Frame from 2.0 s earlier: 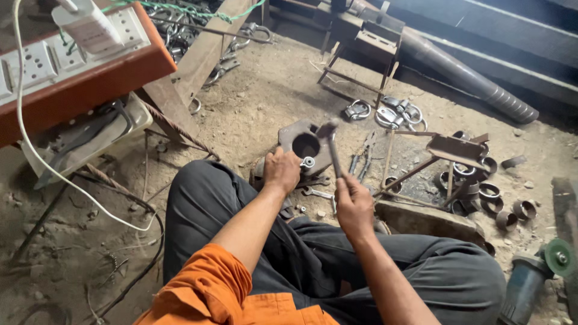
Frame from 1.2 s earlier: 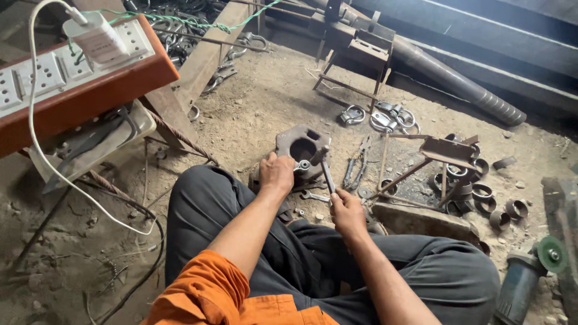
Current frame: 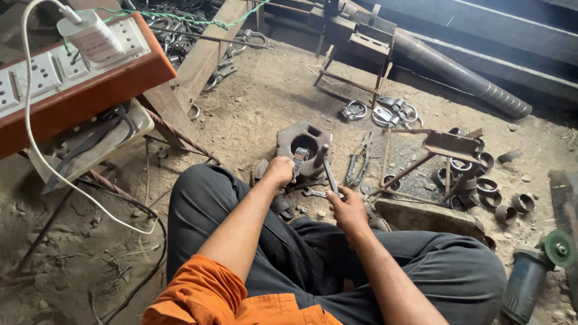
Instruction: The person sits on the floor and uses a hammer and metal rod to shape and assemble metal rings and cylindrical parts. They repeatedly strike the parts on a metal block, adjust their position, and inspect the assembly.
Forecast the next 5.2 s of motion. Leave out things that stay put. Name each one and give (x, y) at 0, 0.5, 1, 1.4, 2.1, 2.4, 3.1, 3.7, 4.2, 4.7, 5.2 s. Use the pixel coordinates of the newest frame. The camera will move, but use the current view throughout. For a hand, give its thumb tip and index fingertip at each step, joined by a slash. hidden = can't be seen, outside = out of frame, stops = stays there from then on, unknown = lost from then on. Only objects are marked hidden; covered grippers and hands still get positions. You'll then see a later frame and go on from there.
hammer: (329, 174) (330, 175) (331, 157) (323, 163) (337, 163) (339, 176) (339, 166) stops
metal sleeve with flat tab: (299, 159) (303, 157) (302, 161) (300, 161) (298, 164) (306, 153) (346, 175) (358, 175) (343, 172) (327, 186) (327, 183)
steel shackle ring: hidden hidden hidden hidden hidden hidden hidden hidden (316, 167) (312, 184) (313, 177)
left hand: (293, 162)/(298, 168) (297, 157)/(297, 173) (300, 171)/(296, 175) (297, 173)/(293, 177) (296, 174)/(291, 179) (307, 159)/(314, 169) (319, 177)/(315, 180) (281, 177)/(278, 177) (312, 165)/(313, 163) (320, 171)/(321, 177) (319, 193)/(326, 174)
right hand: (327, 192)/(332, 188) (328, 192)/(332, 188) (335, 182)/(333, 170) (327, 180)/(325, 172) (339, 182)/(343, 173) (343, 195)/(348, 180) (350, 170)/(343, 168) (356, 167)/(352, 167) (337, 181)/(345, 167) (331, 189)/(328, 184) (332, 186)/(328, 181)

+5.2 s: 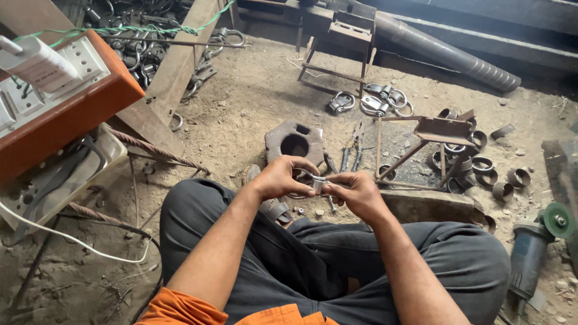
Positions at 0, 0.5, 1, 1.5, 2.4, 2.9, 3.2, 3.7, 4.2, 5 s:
hammer: (331, 164) (331, 164) (331, 164) (331, 164) (341, 175) (378, 134) (349, 131) (341, 176) (342, 185) (342, 185)
metal sleeve with flat tab: (320, 186) (320, 185) (319, 187) (319, 188) (306, 213) (306, 213) (306, 213) (306, 213) (297, 207) (313, 163)
steel shackle ring: (304, 181) (305, 177) (305, 178) (305, 179) (294, 151) (290, 151) (291, 151) (292, 147) (293, 152) (292, 163)
left hand: (312, 197)/(318, 176) (309, 202)/(319, 174) (309, 203)/(319, 176) (309, 203)/(318, 178) (289, 151)/(289, 143) (285, 159)/(277, 162) (285, 154)/(279, 159) (282, 141)/(288, 141) (298, 142)/(299, 147) (303, 148)/(300, 152)
right hand: (326, 188)/(321, 182) (327, 186)/(323, 180) (325, 188)/(321, 185) (325, 189)/(322, 185) (343, 189)/(349, 183) (372, 168)/(353, 172) (351, 163)/(347, 176) (350, 193)/(353, 182) (299, 219)/(305, 204) (315, 181)/(317, 158)

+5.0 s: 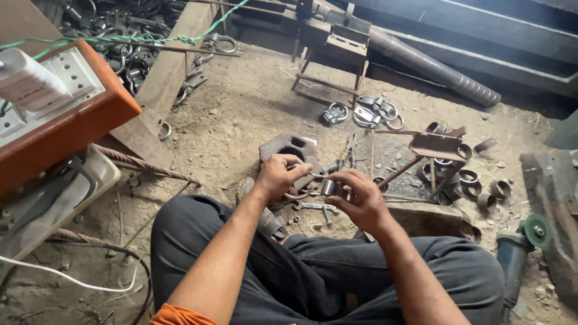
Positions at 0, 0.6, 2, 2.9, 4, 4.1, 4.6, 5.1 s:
metal sleeve with flat tab: (331, 188) (329, 196) (298, 176) (300, 189) (301, 186) (300, 188) (302, 190) (323, 177)
steel shackle ring: (300, 181) (310, 187) (287, 141) (305, 152) (310, 151) (311, 152) (312, 156) (315, 159)
steel bolt: (326, 215) hidden hidden (321, 178) (318, 175) (317, 177) (316, 178) (330, 165)
left hand: (312, 165)/(308, 169) (323, 181)/(318, 181) (278, 139)/(284, 146) (300, 147)/(309, 150) (311, 151)/(308, 132) (315, 153)/(310, 131) (316, 154)/(310, 137) (316, 161)/(320, 143)
right hand: (326, 201)/(329, 178) (322, 213)/(323, 183) (332, 214)/(333, 214) (337, 185)/(335, 180) (330, 187)/(327, 182) (330, 189)/(326, 182) (321, 186)/(323, 180) (330, 177)/(332, 167)

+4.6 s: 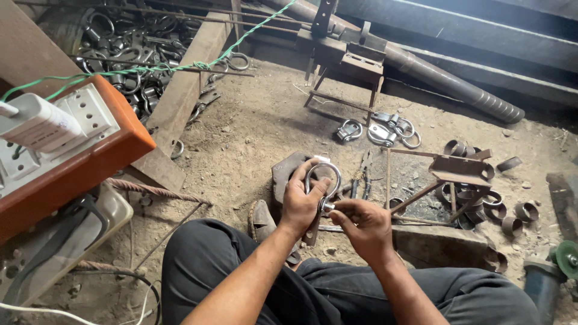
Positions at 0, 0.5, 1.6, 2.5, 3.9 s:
metal sleeve with flat tab: (314, 222) (334, 207) (355, 222) (312, 215) (316, 227)
steel shackle ring: (323, 181) (327, 184) (326, 193) (298, 178) (317, 192)
steel bolt: (329, 207) (342, 192) (349, 203) (310, 200) (324, 217)
small hex nut: (311, 242) (311, 242) (311, 242) hidden (340, 224)
left hand: (328, 179)/(321, 161) (328, 187)/(332, 167) (333, 210)/(350, 194) (289, 171)/(299, 187) (302, 183)/(312, 196)
right hand: (334, 213)/(335, 206) (343, 204)/(344, 192) (348, 215)/(341, 207) (326, 207)/(318, 220) (341, 223)/(340, 213)

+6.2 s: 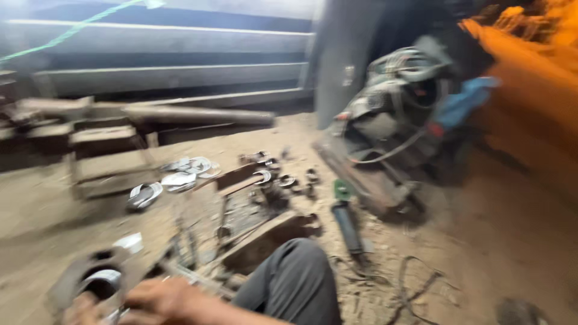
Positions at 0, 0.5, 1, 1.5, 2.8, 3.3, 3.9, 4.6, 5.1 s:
metal sleeve with flat tab: hidden outside outside outside hidden (121, 318) (143, 305) (116, 324) outside
steel shackle ring: hidden (113, 298) (107, 299) (105, 301) (145, 291) (115, 299) (121, 298) (105, 297) (95, 298)
steel bolt: hidden hidden hidden hidden hidden (124, 304) (126, 308) (129, 314) (117, 318)
right hand: (135, 316)/(129, 309) (127, 322)/(139, 324) outside/(133, 321) outside/(134, 320) (151, 290)/(146, 303) (135, 311)/(123, 317) (147, 293)/(138, 302) (180, 291)/(175, 288) (184, 287)/(186, 288)

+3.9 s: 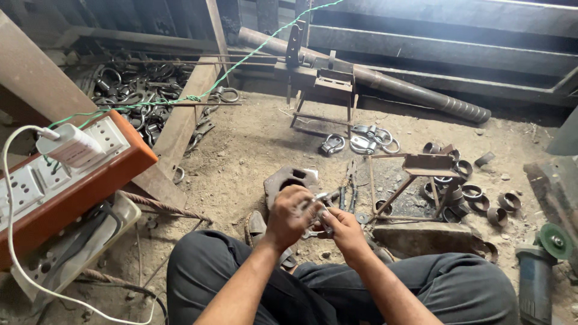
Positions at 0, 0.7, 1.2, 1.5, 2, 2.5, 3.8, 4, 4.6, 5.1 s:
metal sleeve with flat tab: (324, 219) (296, 221) (291, 218) (287, 212) (289, 213) (288, 214) (302, 223) (314, 216) (308, 221) (326, 217)
steel shackle ring: (313, 205) (297, 199) (294, 195) (285, 189) (289, 187) (285, 187) (294, 186) (312, 188) (292, 189) (313, 203)
steel bolt: (308, 215) (305, 220) (301, 217) (294, 210) (296, 211) (293, 212) hidden hidden hidden hidden
open-end wrench: hidden (319, 231) (317, 232) (323, 232) (317, 214) (307, 220) (313, 217) (333, 207) (331, 209) (346, 205)
left hand: (318, 199)/(311, 200) (283, 181)/(290, 195) (287, 178)/(290, 187) (276, 171)/(281, 182) (279, 170)/(283, 183) (274, 169)/(277, 187) (284, 172)/(287, 189) (309, 188)/(300, 198) (275, 180)/(284, 191) (319, 216)/(314, 193)
right hand: (324, 213)/(314, 216) (333, 229)/(330, 224) (333, 228)/(333, 229) (335, 237)/(337, 236) (328, 225)/(319, 220) (314, 229)/(313, 223) (303, 226)/(304, 231) (320, 220)/(321, 224) (311, 226)/(310, 220) (331, 218)/(328, 216)

